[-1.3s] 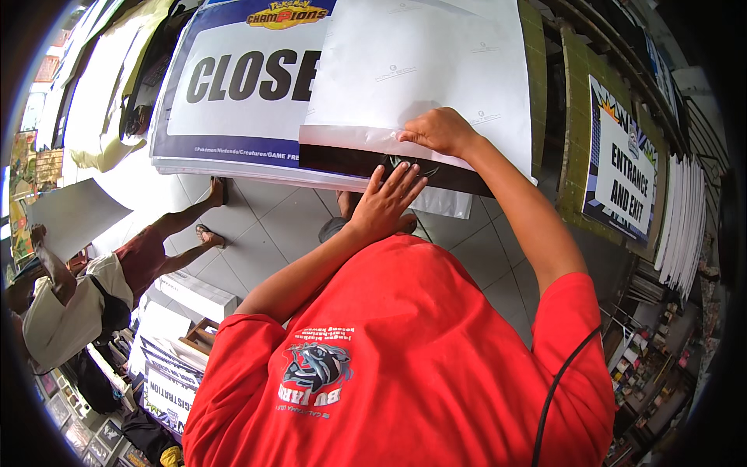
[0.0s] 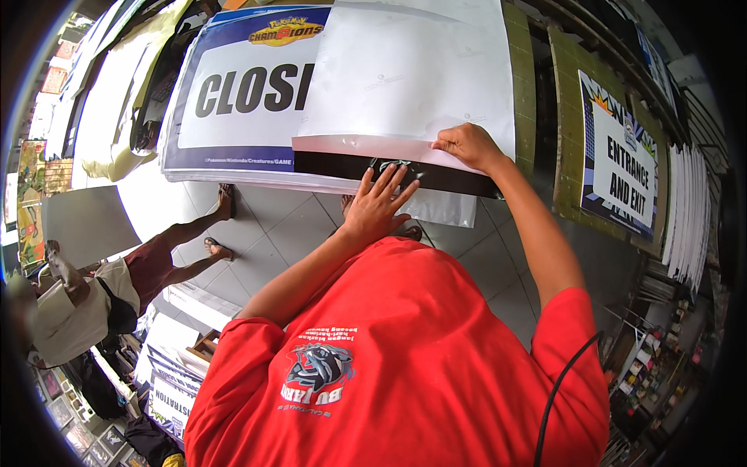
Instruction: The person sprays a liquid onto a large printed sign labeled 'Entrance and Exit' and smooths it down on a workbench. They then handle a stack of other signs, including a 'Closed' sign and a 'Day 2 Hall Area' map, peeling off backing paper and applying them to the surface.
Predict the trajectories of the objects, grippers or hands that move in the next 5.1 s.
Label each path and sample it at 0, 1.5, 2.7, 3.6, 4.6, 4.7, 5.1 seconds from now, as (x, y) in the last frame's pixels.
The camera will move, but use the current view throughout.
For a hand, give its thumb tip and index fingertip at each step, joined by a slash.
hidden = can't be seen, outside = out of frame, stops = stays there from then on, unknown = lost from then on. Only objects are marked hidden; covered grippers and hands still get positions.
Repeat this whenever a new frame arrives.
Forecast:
left hand: (407, 219)/(418, 182) (405, 222)/(418, 185) (414, 228)/(420, 188) (388, 196)/(382, 162) unknown
right hand: (432, 145)/(448, 147) (429, 140)/(441, 137) (378, 124)/(397, 124) (376, 128)/(393, 121) (443, 126)/(455, 115) (494, 146)/(513, 138) (498, 166)/(513, 161)

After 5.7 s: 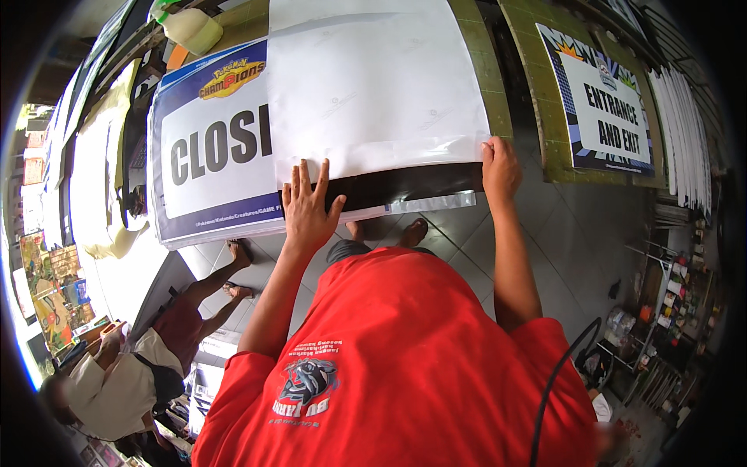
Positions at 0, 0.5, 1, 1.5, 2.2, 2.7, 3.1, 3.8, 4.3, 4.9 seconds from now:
left hand: (342, 198)/(325, 162) (352, 207)/(339, 166) stops
right hand: (484, 145)/(491, 143) (506, 143)/(502, 145) (376, 209)/(395, 170) (419, 188)/(447, 158) (472, 161)/(490, 149) (498, 165)/(507, 155) (477, 164)/(485, 164) (417, 169)/(423, 174) (491, 163)/(494, 166) (411, 169)/(418, 173)

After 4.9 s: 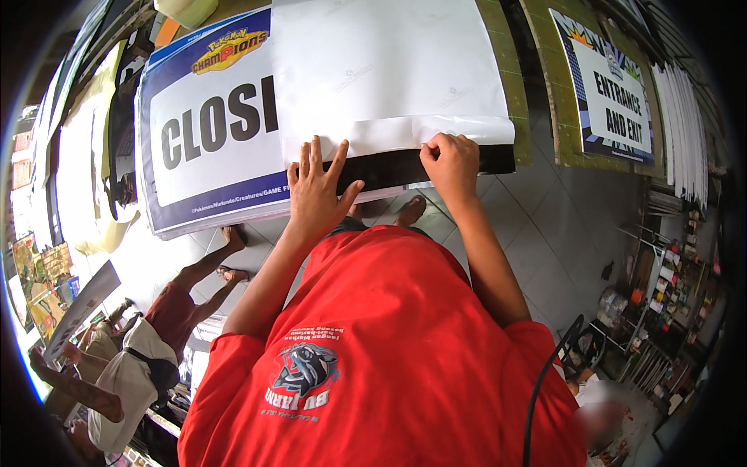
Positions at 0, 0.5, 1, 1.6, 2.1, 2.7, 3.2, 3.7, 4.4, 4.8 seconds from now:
Day 2 Hall Area map print with white backing: (385, 68) (381, 70) (382, 63) (317, 77) (269, 80) (256, 81) (251, 78) (251, 77) (264, 84) (267, 86)
left hand: (360, 183)/(345, 142) (315, 180)/(298, 146) (308, 161)/(279, 133) (205, 140)/(204, 125) (191, 152)/(189, 140) (252, 195)/(240, 164) (210, 180)/(209, 159) (203, 178)/(198, 157) unknown
right hand: (427, 146)/(435, 151) (400, 145)/(410, 148) (453, 142)/(465, 128) (414, 152)/(427, 129) (386, 151)/(405, 134) (282, 171)/(279, 155) (285, 173)/(283, 156) (202, 188)/(206, 158) (268, 181)/(289, 158) (342, 183)/(362, 166)

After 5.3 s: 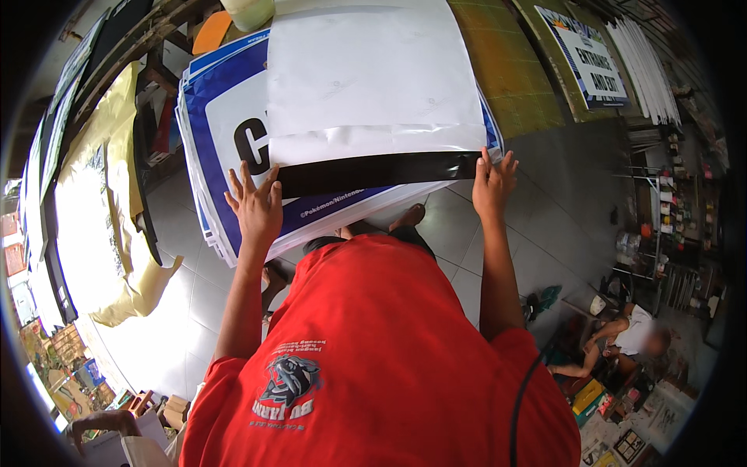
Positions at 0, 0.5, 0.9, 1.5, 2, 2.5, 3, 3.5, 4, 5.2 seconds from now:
Day 2 Hall Area map print with white backing: (373, 77) (371, 69) (371, 64) (388, 42) outside hidden (638, 1) (619, 35) (641, 57) (604, 67)
left hand: (275, 186)/(274, 170) (284, 188)/(273, 165) (291, 187)/(271, 156) (275, 167)/(277, 156) unknown
right hand: (478, 162)/(484, 149) (487, 163)/(496, 149) (487, 160)/(496, 145) (518, 90)/(512, 82) unknown

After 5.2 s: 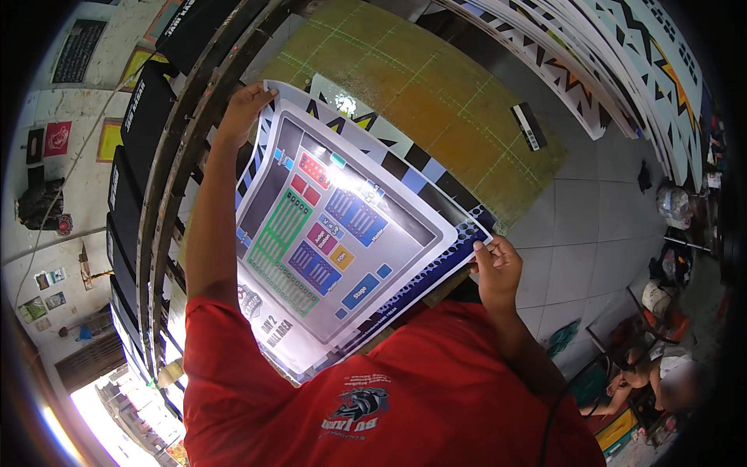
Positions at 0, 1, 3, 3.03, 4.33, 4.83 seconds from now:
Day 2 Hall Area map print with white backing: (324, 245) (328, 226) (338, 229) (338, 229) (330, 226) (330, 222)
left hand: (270, 92)/(275, 93) (293, 88)/(291, 91) (289, 86)/(286, 90) (289, 86)/(286, 90) (292, 95)/(290, 94) (286, 102)/(285, 100)
right hand: (477, 243)/(477, 241) (485, 233)/(486, 232) (482, 234)/(487, 228) (482, 234)/(487, 228) (485, 238)/(487, 232) (483, 244)/(488, 237)

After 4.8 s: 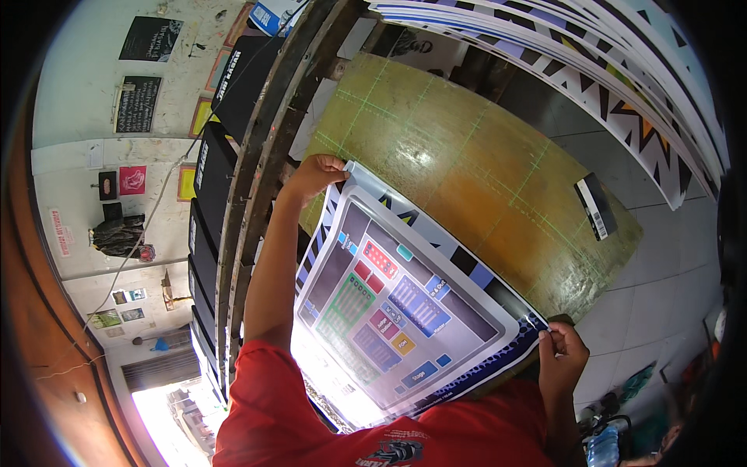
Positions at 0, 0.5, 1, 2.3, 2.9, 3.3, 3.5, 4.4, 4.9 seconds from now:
left hand: (342, 176)/(342, 173) (343, 175)/(340, 175) (347, 172)/(341, 174) (394, 206)/(396, 187) (426, 248)/(422, 207) (431, 255)/(431, 212) (448, 276)/(437, 219) (482, 314)/(468, 249) (486, 312)/(467, 245)
right hand: (544, 335)/(550, 327) (544, 338)/(550, 332) (544, 339)/(551, 331) (542, 322)/(549, 315) stops

